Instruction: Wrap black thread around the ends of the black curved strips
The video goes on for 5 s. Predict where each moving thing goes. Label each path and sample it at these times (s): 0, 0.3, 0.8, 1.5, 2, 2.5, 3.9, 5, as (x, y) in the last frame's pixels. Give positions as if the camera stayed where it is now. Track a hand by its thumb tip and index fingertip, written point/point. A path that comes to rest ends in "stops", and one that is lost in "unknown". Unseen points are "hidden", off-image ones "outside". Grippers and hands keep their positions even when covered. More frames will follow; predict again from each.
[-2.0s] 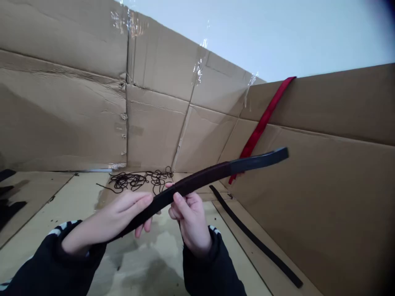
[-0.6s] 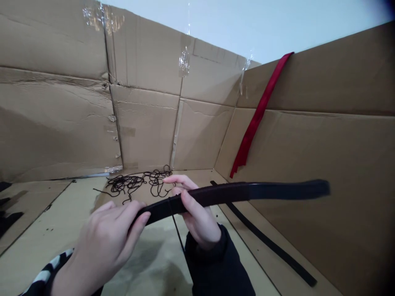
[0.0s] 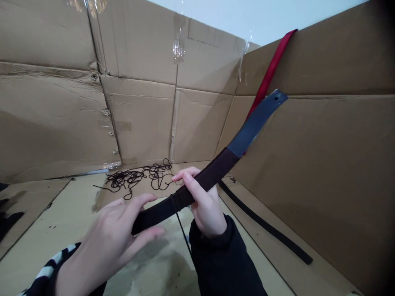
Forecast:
black curved strip with thread wrapping: (190, 192) (184, 195) (189, 199) (188, 188) (190, 193) (167, 181) (179, 180) (183, 191)
length of black thread: (182, 229) (177, 231) (178, 237) (179, 227) (179, 233) (158, 187) (172, 218) (174, 224)
left hand: (156, 223)/(153, 202) (144, 217)/(147, 201) (144, 215)/(149, 210) (149, 217)/(148, 201) (155, 218)/(150, 205) (145, 207)/(145, 186) (153, 224)/(150, 206) (150, 228)/(146, 201)
right hand: (182, 173)/(176, 182) (182, 203)/(171, 185) (185, 187)/(174, 179) (195, 166)/(193, 171) (197, 163)/(190, 172) (143, 196)/(147, 187) (167, 180)/(162, 175) (179, 176)/(178, 173)

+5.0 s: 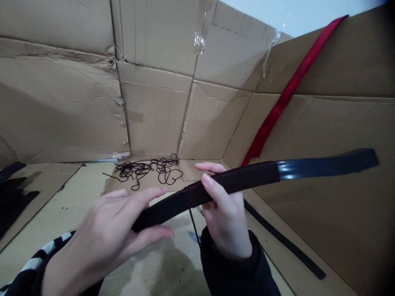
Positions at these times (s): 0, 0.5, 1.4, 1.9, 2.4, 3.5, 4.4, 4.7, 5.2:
black curved strip with thread wrapping: (202, 190) (201, 201) (207, 207) (199, 195) (190, 182) (181, 167) (186, 167) (182, 167) (193, 175)
length of black thread: (194, 224) (190, 235) (193, 238) (186, 239) (181, 223) (171, 186) (178, 177) (172, 177) (180, 190)
left hand: (165, 224)/(160, 196) (157, 219)/(153, 204) (158, 215)/(160, 208) (166, 223)/(159, 214) (151, 200)/(149, 192) (151, 183)/(152, 205) (172, 194)/(171, 210) (167, 191)/(166, 212) (167, 198)/(173, 219)
right hand: (201, 173)/(199, 171) (202, 186)/(192, 176) (215, 208)/(204, 179) (222, 175)/(212, 168) (195, 177)/(183, 166) (174, 190)/(174, 173) (171, 178)/(171, 181) (171, 180)/(166, 180) (170, 188)/(174, 192)

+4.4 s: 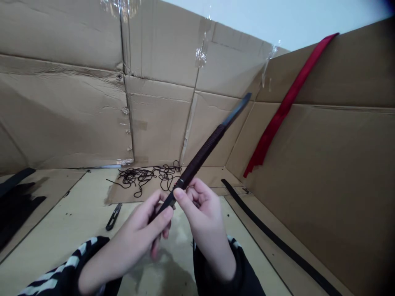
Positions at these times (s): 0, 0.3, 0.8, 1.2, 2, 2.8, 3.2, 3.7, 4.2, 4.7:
black curved strip with thread wrapping: (188, 175) (183, 175) (194, 183) (185, 184) (195, 200) (175, 277) (176, 284) outside outside outside
length of black thread: (179, 185) (174, 185) (181, 198) (197, 237) (209, 242) outside outside outside outside outside
left hand: (173, 202)/(173, 218) (168, 199)/(167, 220) (169, 206)/(174, 228) (164, 202)/(165, 252) (174, 213)/(173, 266) outside outside outside outside outside
right hand: (173, 186)/(173, 189) (172, 188)/(167, 188) (172, 196)/(176, 200) (171, 210)/(166, 190) (191, 232)/(180, 197) outside outside outside outside outside

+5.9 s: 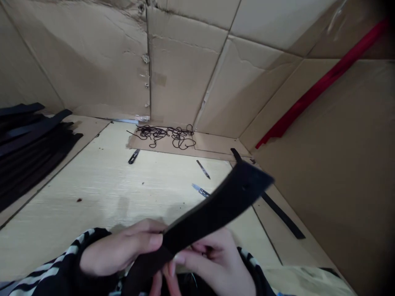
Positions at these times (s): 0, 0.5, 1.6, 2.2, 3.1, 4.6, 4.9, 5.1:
black curved strip with thread wrapping: (159, 252) (154, 236) (152, 243) (153, 249) (153, 259) stops
length of black thread: (169, 251) (172, 239) (166, 245) (167, 252) (166, 261) stops
black thread snips with silver blades: (201, 191) (201, 191) (199, 190) (185, 245) (173, 257) hidden (181, 255) (181, 254)
left hand: (168, 230)/(182, 251) (168, 240)/(167, 231) (175, 250)/(165, 251) (179, 259)/(167, 266) (179, 273)/(167, 276) (179, 273)/(176, 277) (177, 270)/(170, 274) (176, 273)/(171, 274)
right hand: (169, 251)/(167, 261) (181, 245)/(175, 253) (207, 193)/(202, 193) (176, 258)/(193, 260) (168, 265)/(189, 268) unknown

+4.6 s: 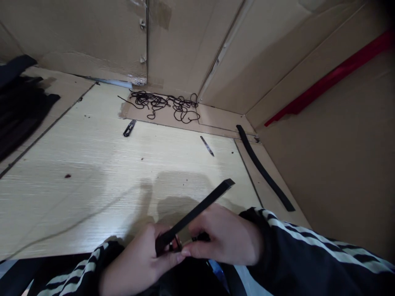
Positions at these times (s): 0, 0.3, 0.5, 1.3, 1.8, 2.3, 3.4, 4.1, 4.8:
black curved strip with thread wrapping: (163, 241) (161, 239) (161, 238) (154, 234) (155, 234) (154, 232) (148, 221) (159, 236) (154, 228)
length of black thread: (177, 241) (175, 239) (175, 238) (168, 235) (165, 229) (150, 219) (141, 210) (154, 213) (167, 217)
black thread snips with silver blades: hidden (192, 237) (192, 236) (186, 233) (186, 232) (212, 180) (178, 230) hidden hidden
left hand: (188, 251)/(184, 252) (185, 248)/(177, 250) (184, 250)/(178, 249) (177, 245)/(170, 245) (177, 244)/(167, 244) (176, 241)/(167, 241) (170, 222)/(161, 228) (169, 232)/(172, 266) (157, 208)/(167, 215)

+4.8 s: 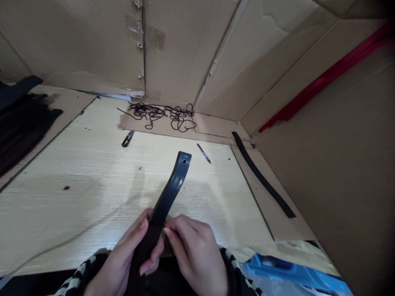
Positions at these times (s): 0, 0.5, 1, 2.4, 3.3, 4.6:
black curved strip with thread wrapping: (150, 238) (151, 237) (159, 244) (162, 247) (167, 248) (155, 236)
length of black thread: (163, 227) (165, 229) (166, 234) (178, 251) (180, 237) hidden
left hand: (153, 218)/(163, 225) (155, 217)/(160, 234) (164, 236)/(166, 230) (180, 258)/(173, 240) (170, 231)/(176, 227) (156, 218)/(168, 231)
right hand: (169, 224)/(166, 236) (169, 226)/(170, 241) (169, 231)/(172, 247) (182, 244)/(178, 253) (185, 237)/(182, 247) (203, 155)/(206, 155)

